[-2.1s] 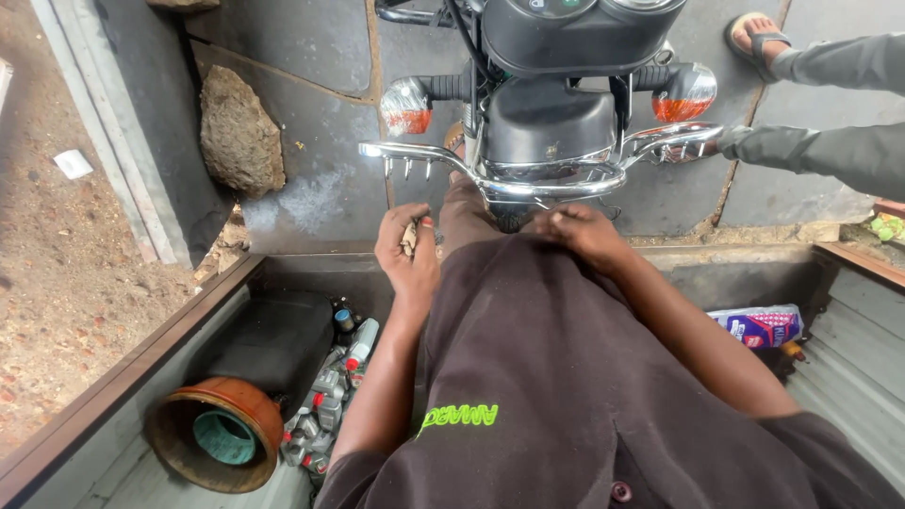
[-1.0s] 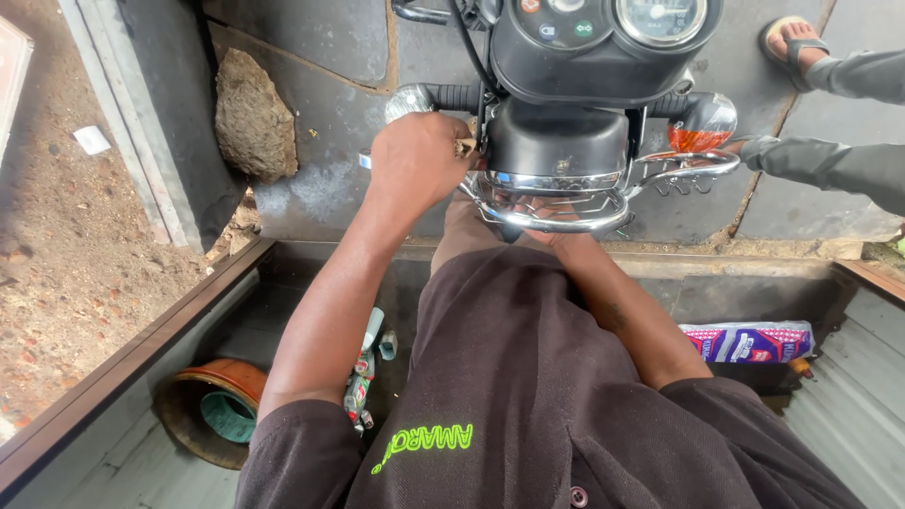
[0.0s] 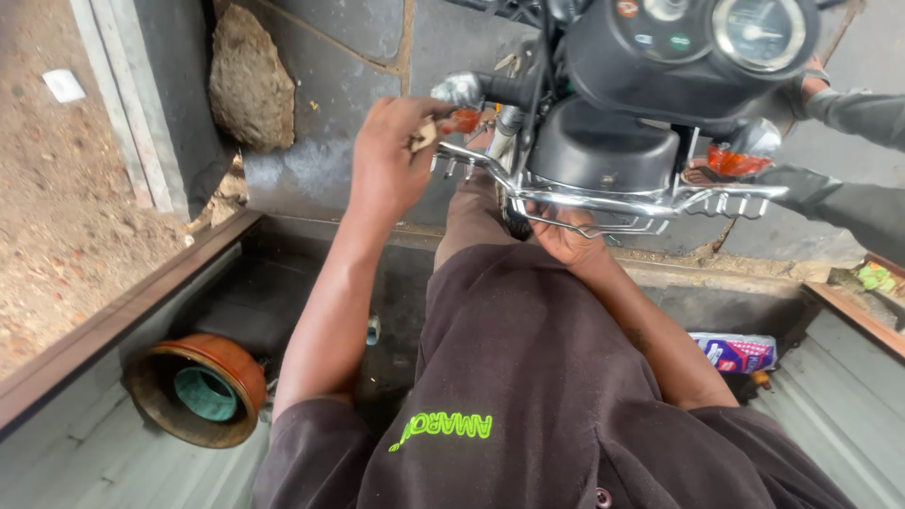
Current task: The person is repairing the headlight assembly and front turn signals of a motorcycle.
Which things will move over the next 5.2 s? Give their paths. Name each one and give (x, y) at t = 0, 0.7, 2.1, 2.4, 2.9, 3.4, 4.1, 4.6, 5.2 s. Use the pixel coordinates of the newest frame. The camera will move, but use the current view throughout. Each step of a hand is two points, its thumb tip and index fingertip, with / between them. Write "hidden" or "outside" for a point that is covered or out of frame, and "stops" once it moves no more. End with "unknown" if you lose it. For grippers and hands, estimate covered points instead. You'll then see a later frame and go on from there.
chrome headlight guard: (594, 204) (615, 222) (598, 228) (599, 222) (604, 234) (605, 224) (603, 219) (604, 222) (602, 213)
small crumpled packet of bolts: (424, 134) (459, 201) (511, 182) hidden hidden hidden hidden (396, 209) (506, 145)
left hand: (435, 131)/(440, 107) (471, 195)/(474, 182) (534, 196)/(535, 180) (532, 189)/(526, 184) (539, 178)/(537, 170) (544, 176)/(536, 165) (543, 180)/(533, 162) (392, 197)/(391, 174) (498, 136)/(510, 127)
right hand: (563, 195)/(550, 194) (567, 196)/(549, 178) (634, 238)/(574, 227) (622, 225)/(578, 224) (611, 224)/(564, 211) (610, 218)/(569, 216) (637, 230)/(596, 190) (626, 234)/(599, 213) (623, 233)/(599, 206)

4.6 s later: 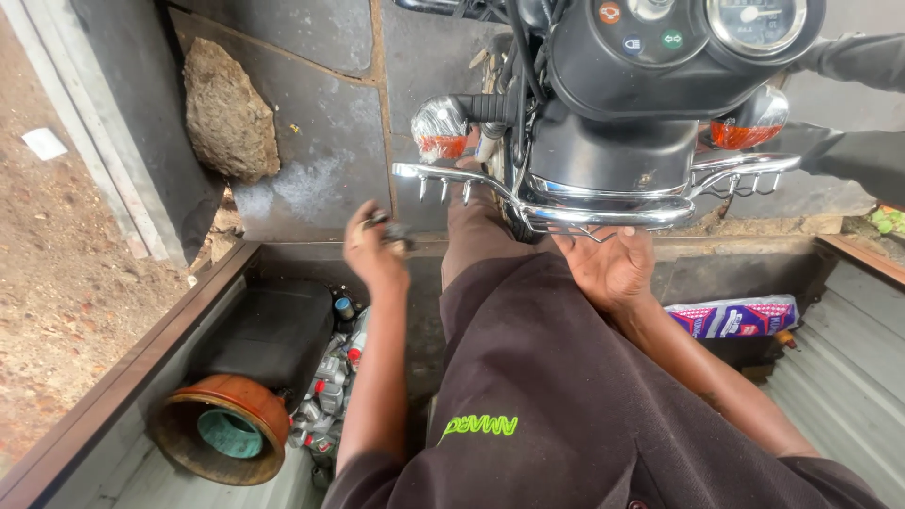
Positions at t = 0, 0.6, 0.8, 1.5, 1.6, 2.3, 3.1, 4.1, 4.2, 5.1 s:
chrome headlight guard: (601, 216) (598, 208) (597, 213) (597, 212) (597, 212) (604, 199) (602, 204) (589, 195) (588, 199) (594, 231)
small crumpled packet of bolts: (387, 232) (488, 154) (494, 150) (493, 139) (492, 140) (494, 139) (497, 137) (484, 139) (485, 136) (492, 147)
left hand: (381, 220)/(376, 198) (478, 146)/(489, 135) (493, 149)/(499, 133) (494, 146)/(497, 125) (494, 144)/(498, 120) (476, 128)/(485, 103) (480, 132)/(494, 108) (486, 133)/(500, 98) (487, 133)/(506, 99) (487, 150)/(506, 94)
right hand: (626, 225)/(594, 208) (623, 225)/(593, 200) (617, 226)/(589, 200) (614, 224)/(583, 194) (612, 224)/(583, 196) (620, 208)/(585, 186) (619, 207)/(601, 219) (650, 225)/(594, 205) (649, 226)/(587, 203) (592, 190)/(564, 182)

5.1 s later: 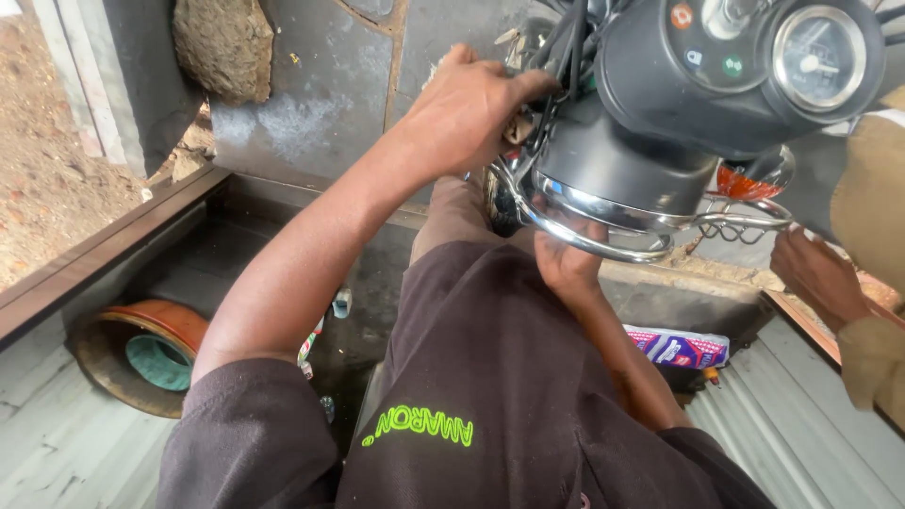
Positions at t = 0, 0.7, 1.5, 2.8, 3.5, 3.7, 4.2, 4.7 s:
chrome headlight guard: (583, 243) (581, 240) (578, 243) (547, 212) (533, 210) (536, 209) (590, 241) (596, 235)
small crumpled packet of bolts: (519, 129) (505, 163) (494, 191) hidden hidden hidden (496, 227) hidden
left hand: (512, 130)/(551, 79) (504, 114)/(517, 89) (524, 202)/(518, 178) (532, 170)/(541, 170) (541, 182)/(552, 165) (545, 177)/(556, 151) (519, 184)/(510, 193) (520, 174)/(507, 194)
right hand: (593, 203)/(568, 188) (590, 199)/(565, 181) (601, 206)/(566, 186) (537, 191)/(531, 163) (544, 191)/(537, 151) (527, 197)/(534, 159) (620, 256)/(602, 253) (587, 199)/(571, 191)

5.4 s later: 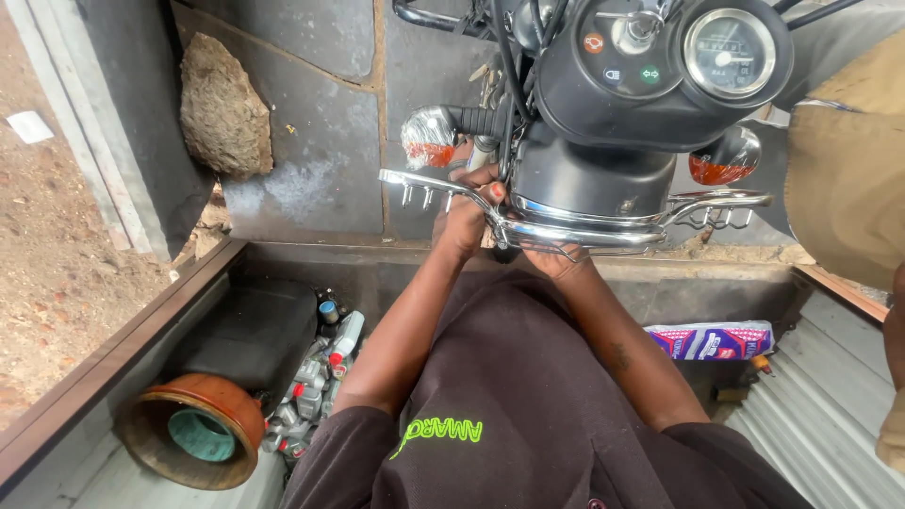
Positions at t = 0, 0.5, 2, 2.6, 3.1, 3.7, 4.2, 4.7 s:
chrome headlight guard: (580, 238) (580, 242) (560, 233) (560, 233) (560, 233) (560, 233) (560, 233) (580, 241)
left hand: (500, 188)/(515, 173) (504, 194)/(501, 184) (404, 251)/(407, 244) (473, 161)/(486, 135) (486, 154)/(494, 130) (486, 155)/(489, 126) (483, 157)/(488, 117) (501, 169)/(511, 134)
right hand: (557, 205)/(534, 192) (584, 283)/(590, 279) (548, 208)/(503, 171) (562, 216)/(521, 183) (556, 214)/(518, 184) (543, 222)/(514, 183) (630, 236)/(628, 226) (541, 218)/(526, 200)

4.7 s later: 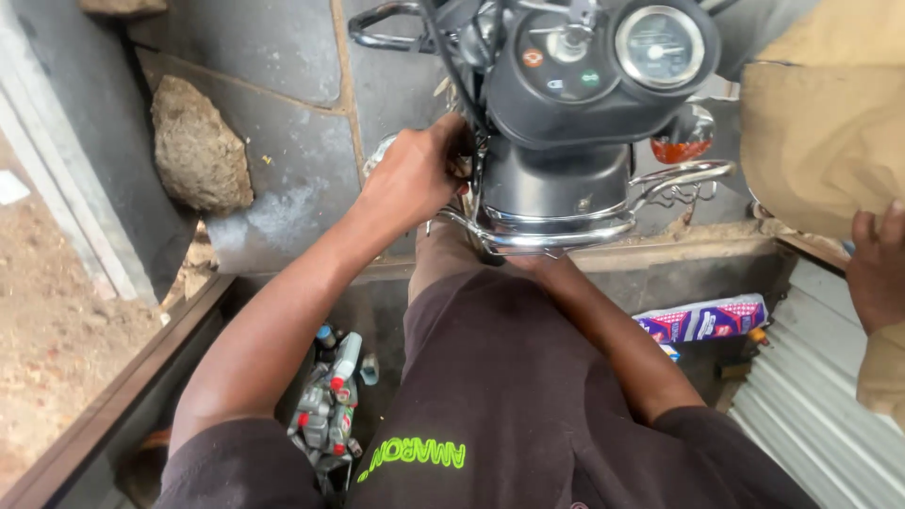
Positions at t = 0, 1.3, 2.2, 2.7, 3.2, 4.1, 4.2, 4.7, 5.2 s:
chrome headlight guard: (552, 239) (553, 244) (556, 255) (547, 263) (540, 240) (545, 250) (540, 246) (556, 254) (568, 258)
left hand: (461, 177)/(467, 142) (458, 183)/(468, 144) (447, 181)/(450, 162) (450, 191)/(452, 187) (451, 186)/(445, 184) (471, 200)/(461, 190) (470, 197)/(464, 183) (480, 205)/(463, 181) (475, 200)/(468, 196)
right hand: (516, 221)/(500, 205) (478, 211)/(477, 209) (495, 206)/(475, 213) (493, 200)/(493, 207) (491, 200)/(510, 202) (481, 208)/(475, 186) (472, 211)/(469, 190) (492, 215)/(483, 190) (518, 198)/(494, 185)

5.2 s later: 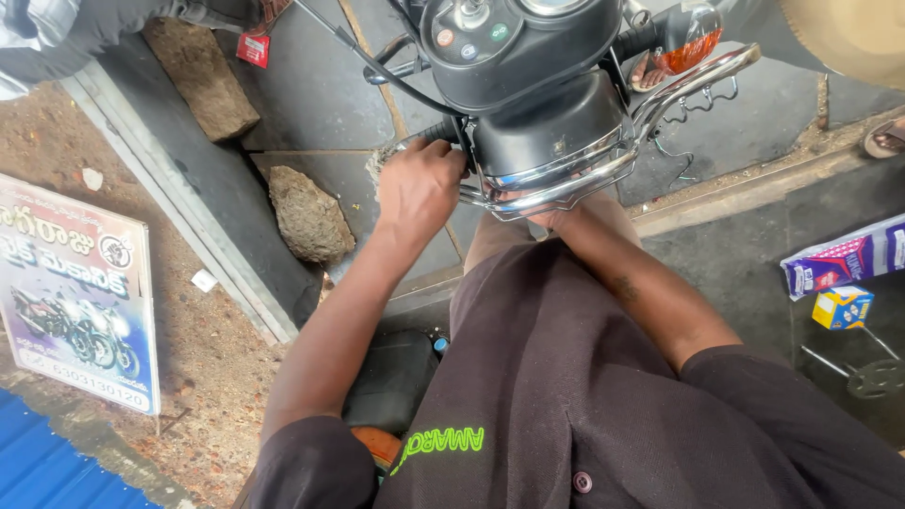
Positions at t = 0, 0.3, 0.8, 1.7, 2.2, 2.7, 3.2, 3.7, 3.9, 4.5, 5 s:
chrome headlight guard: (566, 191) (562, 192) (548, 168) (529, 167) (523, 165) (520, 174) (522, 178) (524, 174) (523, 174) (522, 177) (521, 183)
left hand: (460, 170)/(455, 169) (467, 171)/(462, 165) (448, 164)/(433, 162) (430, 172)/(432, 168) (426, 177)/(425, 172) (419, 189)/(426, 184) (429, 190)/(430, 182) (432, 184)/(434, 178) (428, 184)/(434, 181) (432, 185)/(432, 182) (427, 191)/(435, 183)
right hand: (518, 157)/(495, 155) (535, 164)/(513, 161) (705, 133)/(709, 124) (604, 94)/(593, 56) (609, 90)/(586, 44) (603, 95)/(585, 54) (604, 99)/(587, 55) (603, 98)/(581, 45) (599, 94)/(585, 42) (587, 92)/(590, 84) (584, 91)/(588, 79)

